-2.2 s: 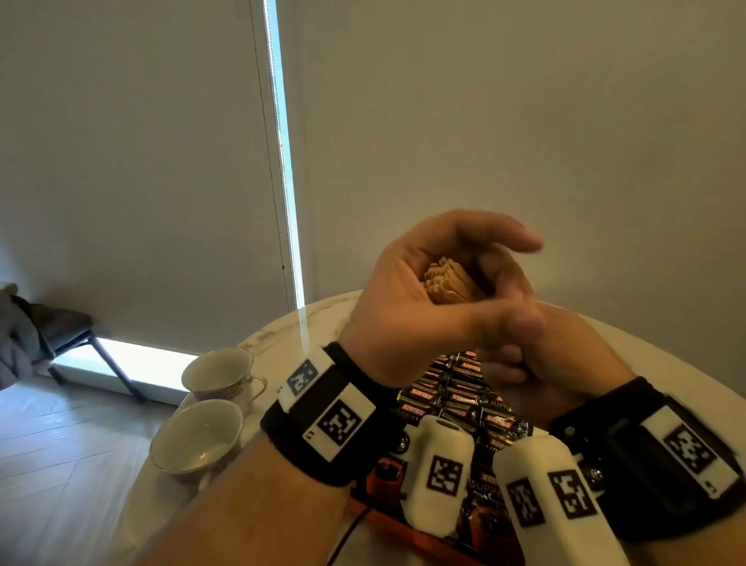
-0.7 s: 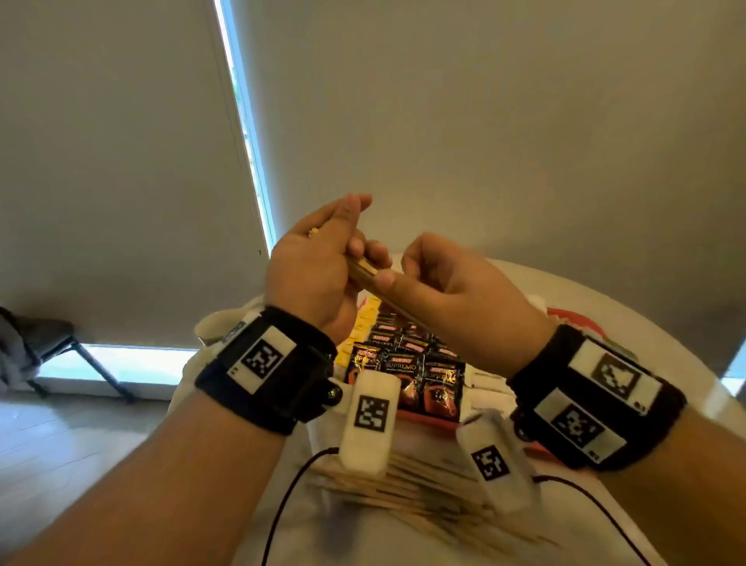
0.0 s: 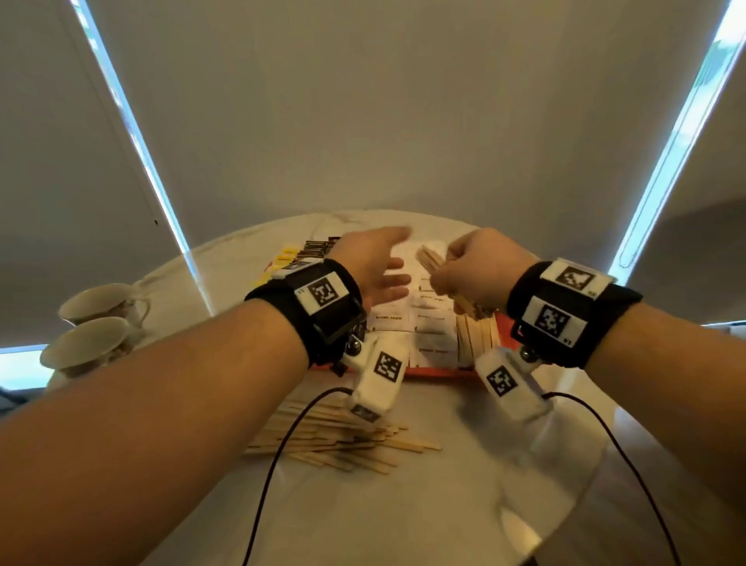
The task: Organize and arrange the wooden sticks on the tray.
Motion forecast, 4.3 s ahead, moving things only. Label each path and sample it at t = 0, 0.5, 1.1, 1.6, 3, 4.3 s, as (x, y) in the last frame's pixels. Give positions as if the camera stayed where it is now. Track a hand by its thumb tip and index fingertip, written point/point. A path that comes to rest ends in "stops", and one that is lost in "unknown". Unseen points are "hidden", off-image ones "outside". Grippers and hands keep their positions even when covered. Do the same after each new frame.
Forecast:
bundle of wooden sticks: (449, 280) (475, 300) (477, 310) (482, 315) (488, 314) (428, 314)
bundle of wooden sticks: (332, 438) (332, 438) (332, 438) (332, 438) (332, 438) (268, 401)
left hand: (412, 226)/(404, 242) (459, 308)/(469, 308) (472, 325)/(463, 302) (481, 339)/(470, 302) (490, 334)/(485, 307) (209, 427)/(230, 396)
right hand: (429, 283)/(440, 283) (461, 302)/(478, 306) (478, 306)/(487, 302) (498, 325)/(495, 320) (499, 325)/(496, 325) (293, 418)/(277, 395)

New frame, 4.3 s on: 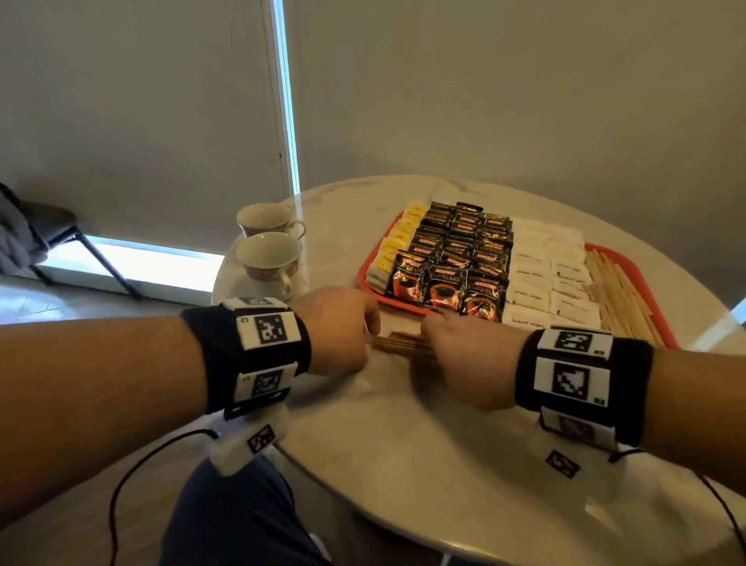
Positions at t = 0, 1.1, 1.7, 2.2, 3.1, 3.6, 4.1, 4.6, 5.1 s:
bundle of wooden sticks: (406, 344) (459, 246) (446, 164) (386, 202) (350, 242) (370, 226) (396, 214) (414, 199) (425, 214)
single wooden stick: hidden (435, 338) (435, 338) (435, 338) (418, 310) hidden hidden hidden hidden
left hand: (364, 353)/(381, 331) (431, 194)/(429, 171) (375, 194)/(436, 231) (413, 188)/(436, 194) (375, 192)/(358, 225) (384, 173)/(388, 218) (425, 185)/(427, 217) (449, 178)/(410, 105) (448, 175)/(445, 153)
right hand: (442, 365)/(424, 341) (425, 237)/(441, 261) (410, 140)/(420, 186) (385, 260)/(376, 257) (405, 302)/(411, 309) (414, 196)/(399, 206) (411, 222)/(400, 247) (412, 237)/(421, 252) (415, 244)/(428, 253)

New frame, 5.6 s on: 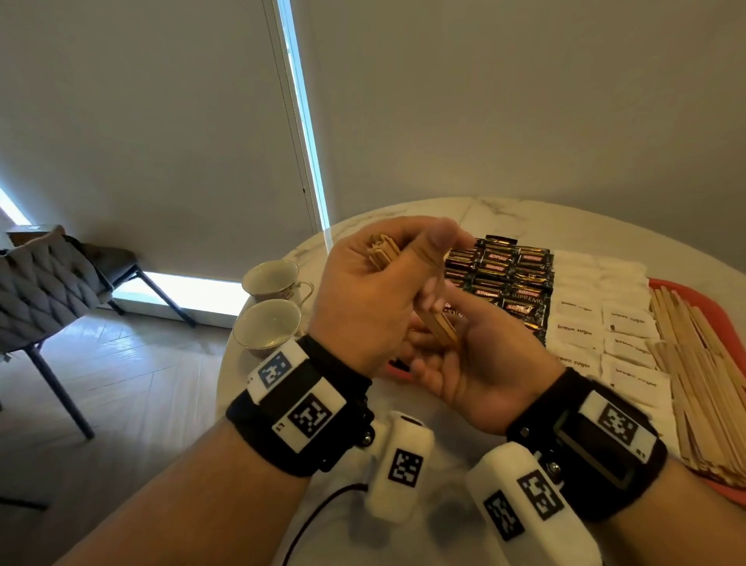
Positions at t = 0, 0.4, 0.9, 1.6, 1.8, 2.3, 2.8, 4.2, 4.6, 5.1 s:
bundle of wooden sticks: (417, 292) (425, 251) (549, 253) (742, 316) (703, 327) (694, 323) (694, 334) (713, 334) stops
left hand: (452, 221)/(468, 240) (483, 201)/(434, 128) (565, 168)/(566, 174) (709, 278)/(677, 289) (693, 305)/(680, 309) (679, 319)/(667, 305) (688, 313)/(688, 290) (689, 360)/(687, 346) (695, 388)/(706, 364) (714, 410)/(709, 380)
right hand: (432, 283)/(407, 312) (434, 291)/(445, 315) (576, 249)/(538, 296) (711, 302)/(723, 315) (685, 305)/(702, 313) (701, 310)/(718, 314) (715, 322)/(702, 314) outside outside outside

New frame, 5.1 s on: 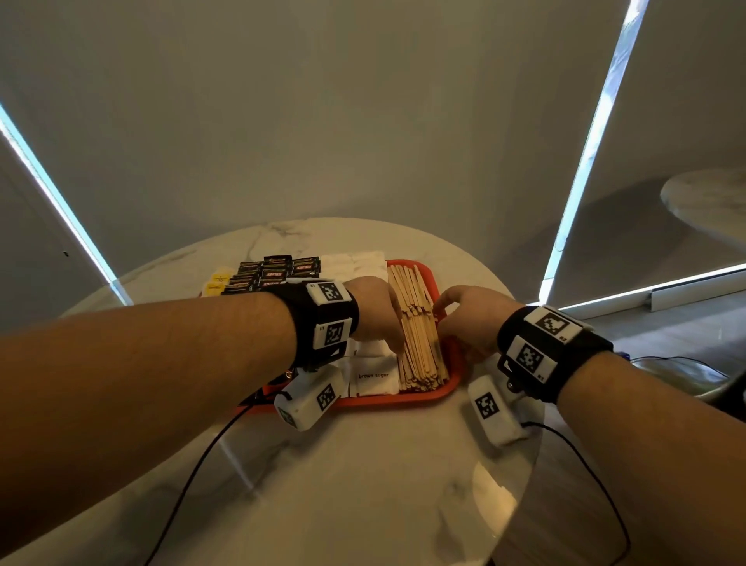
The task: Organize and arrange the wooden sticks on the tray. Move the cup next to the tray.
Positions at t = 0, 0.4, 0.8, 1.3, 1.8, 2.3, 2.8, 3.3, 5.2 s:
red tray with sachets: (326, 327) (314, 326) (280, 314) (225, 292) (212, 286) stops
white patterned teacup: hidden hidden outside outside outside outside (11, 426) (13, 427) (343, 242)
white patterned teacup: hidden outside outside outside outside outside outside outside (391, 231)
left hand: (409, 344)/(405, 324) (342, 380)/(340, 363) (279, 370)/(279, 366) (212, 330)/(213, 330) (205, 322)/(202, 319) (140, 294)/(142, 301) outside outside (352, 250)/(348, 261)
right hand: (433, 328)/(432, 310) (446, 333)/(448, 332) (406, 299)/(407, 309) (333, 278)/(335, 281) (313, 281)/(319, 277) (251, 252)/(253, 255) (34, 356)/(35, 355) (9, 372)/(28, 382) (393, 238)/(397, 245)

